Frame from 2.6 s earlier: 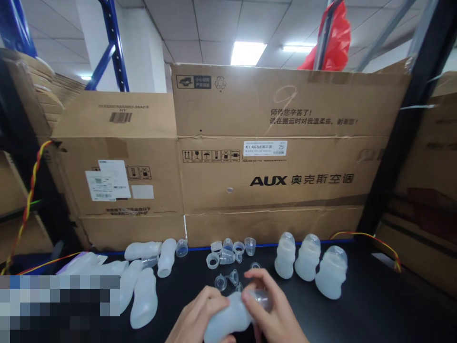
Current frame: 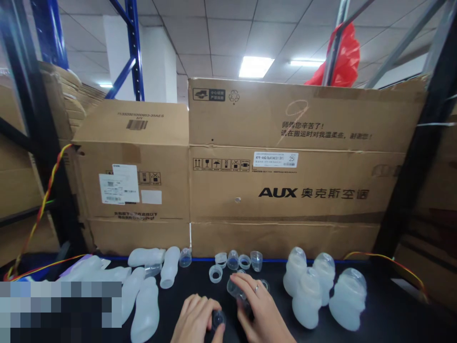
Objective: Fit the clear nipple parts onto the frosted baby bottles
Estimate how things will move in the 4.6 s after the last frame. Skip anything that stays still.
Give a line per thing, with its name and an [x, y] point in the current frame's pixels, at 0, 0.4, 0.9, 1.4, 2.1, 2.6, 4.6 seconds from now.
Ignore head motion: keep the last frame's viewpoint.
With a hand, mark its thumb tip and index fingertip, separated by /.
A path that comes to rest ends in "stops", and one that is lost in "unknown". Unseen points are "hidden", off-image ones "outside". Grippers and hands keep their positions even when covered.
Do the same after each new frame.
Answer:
clear dome cap: [236, 289] [229, 297] [222, 282] [227, 270] stops
translucent screw ring: [216, 273] [216, 273] [216, 273] [216, 273] [216, 273] [193, 285] [247, 336]
clear silicone nipple: hidden [213, 315] [198, 304] [198, 304] [198, 304] hidden [216, 329]
right hand: [245, 304]/[230, 280] [239, 313]/[232, 283] [243, 305]/[235, 280] [247, 297]/[241, 287] [193, 327]/[189, 301] [208, 289]/[198, 276] [215, 336]/[227, 318]

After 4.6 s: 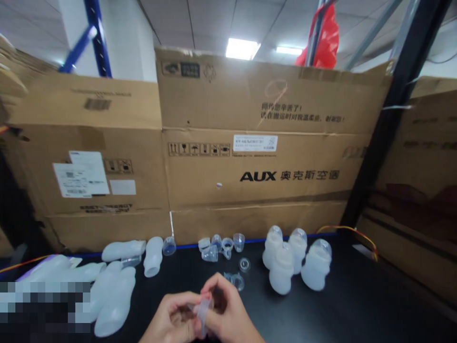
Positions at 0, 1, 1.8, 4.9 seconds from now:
frosted baby bottle: [116, 303] hidden [185, 294] [197, 323]
translucent screw ring: [204, 316] [212, 290] [208, 277] [210, 311]
clear silicone nipple: [196, 311] [210, 288] [216, 273] [212, 308]
right hand: [192, 318]/[207, 299] [207, 292]/[202, 276] [211, 278]/[209, 268] [198, 308]/[205, 305]

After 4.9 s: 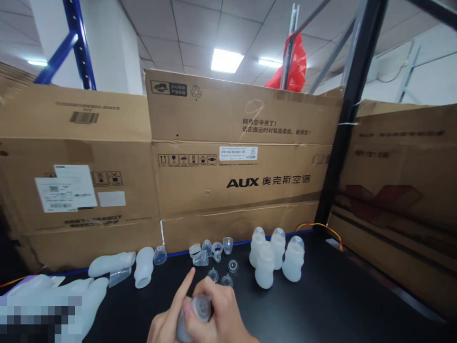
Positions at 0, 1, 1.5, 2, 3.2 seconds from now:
frosted baby bottle: [189, 322] [282, 252] [276, 267] stops
frosted baby bottle: [144, 267] [144, 267] [144, 267] [144, 267] [163, 279]
translucent screw ring: [201, 309] [283, 231] [275, 251] stops
clear silicone nipple: [203, 306] [283, 224] [276, 243] stops
right hand: [190, 308]/[196, 305] [281, 231]/[283, 223] [280, 256]/[278, 236] [223, 266]/[217, 265] [220, 272]/[214, 265]

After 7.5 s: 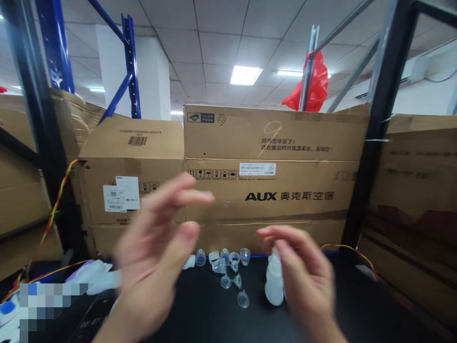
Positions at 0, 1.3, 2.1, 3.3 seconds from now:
frosted baby bottle: [187, 262] [187, 262] [187, 262] [183, 271]
translucent screw ring: [214, 257] [215, 297] hidden [228, 291]
clear silicone nipple: [226, 281] [217, 295] hidden [228, 287]
left hand: [187, 227]/[185, 197] [211, 307]/[216, 287] [204, 320]/[218, 324] [184, 278]/[189, 265]
right hand: [282, 240]/[272, 231] [219, 305]/[220, 305] [211, 335]/[205, 323] [226, 302]/[230, 269]

